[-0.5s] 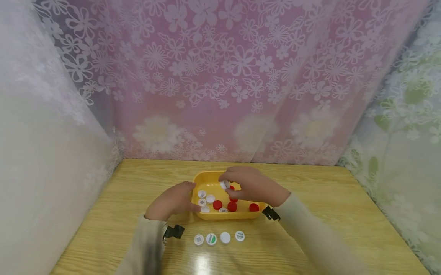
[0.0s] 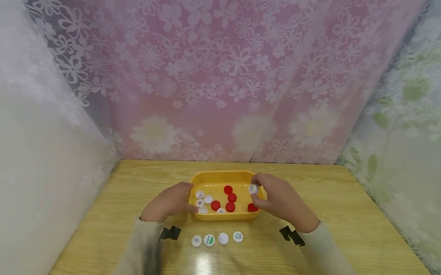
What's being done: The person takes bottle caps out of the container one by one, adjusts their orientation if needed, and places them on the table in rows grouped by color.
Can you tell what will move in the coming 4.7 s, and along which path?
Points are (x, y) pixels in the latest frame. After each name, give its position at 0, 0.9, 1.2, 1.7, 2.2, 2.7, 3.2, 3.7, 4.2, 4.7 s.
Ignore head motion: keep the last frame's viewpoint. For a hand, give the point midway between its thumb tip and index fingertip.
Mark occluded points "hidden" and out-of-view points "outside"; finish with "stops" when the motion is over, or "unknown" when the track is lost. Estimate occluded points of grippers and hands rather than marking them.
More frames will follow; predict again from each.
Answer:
white bottle cap with QR code: (253, 189) (247, 198) (250, 205) (249, 232) hidden hidden hidden (253, 232) stops
right hand: (256, 191) (250, 200) (254, 208) (256, 231) (253, 232) (254, 231) (254, 230) (253, 228) (250, 209) (245, 196)

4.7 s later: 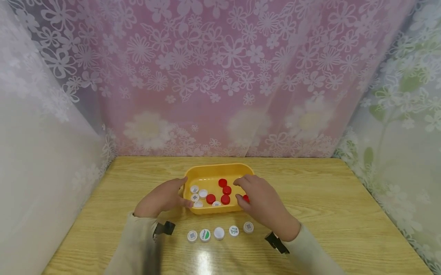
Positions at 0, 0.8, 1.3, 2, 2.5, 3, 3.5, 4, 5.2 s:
white bottle cap with pink print: (203, 193) (203, 193) (203, 193) (203, 193) (203, 193) (203, 193) (203, 193) hidden (221, 196)
right hand: (240, 192) (241, 189) (240, 189) (239, 191) (237, 191) (215, 195) (209, 193) (204, 199) (222, 197)

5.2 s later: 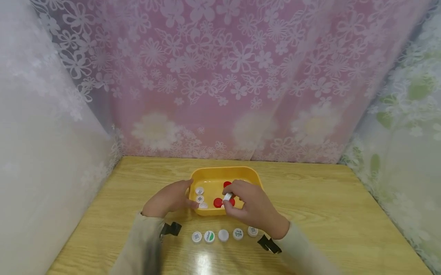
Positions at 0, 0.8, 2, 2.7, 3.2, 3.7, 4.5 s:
white bottle cap with pink print: (227, 198) (222, 208) hidden (195, 250) stops
right hand: (229, 199) (226, 214) (203, 269) (204, 260) (201, 250) (217, 193) (207, 202)

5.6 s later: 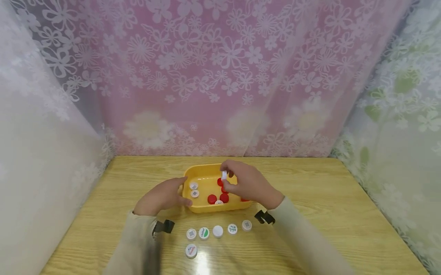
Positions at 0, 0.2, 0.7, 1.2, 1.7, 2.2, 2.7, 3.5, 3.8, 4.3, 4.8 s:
white bottle cap with green lettering: (224, 176) (235, 179) (238, 182) (232, 191) (208, 226) (205, 248) stops
right hand: (226, 179) (236, 179) (241, 183) (236, 192) (213, 227) (211, 248) (212, 248) (210, 231) (211, 199) (207, 186) (201, 195)

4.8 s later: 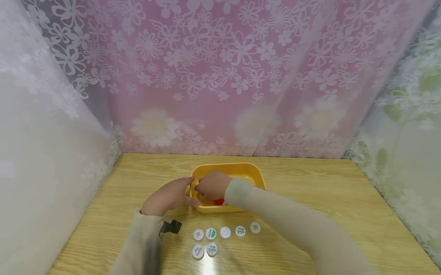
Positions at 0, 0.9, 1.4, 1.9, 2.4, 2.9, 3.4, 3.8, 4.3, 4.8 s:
white bottle cap with QR code: (205, 191) (211, 186) (231, 201) (230, 222) (228, 240) (226, 249) stops
right hand: (209, 195) (218, 188) (235, 201) (234, 224) (232, 242) (231, 247) (230, 247) (231, 246) (227, 226) (224, 181)

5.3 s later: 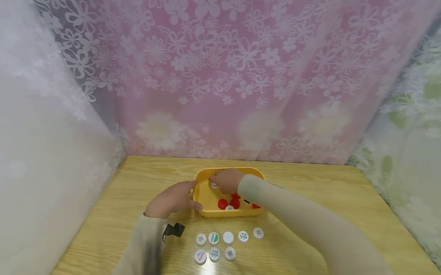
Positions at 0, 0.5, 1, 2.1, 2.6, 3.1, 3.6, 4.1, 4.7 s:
white bottle cap with QR code: (214, 185) (215, 187) (222, 189) (247, 207) (246, 209) (252, 234) (247, 248) stops
right hand: (221, 187) (221, 188) (223, 194) (249, 210) (247, 212) (250, 235) (252, 249) (249, 252) (234, 214)

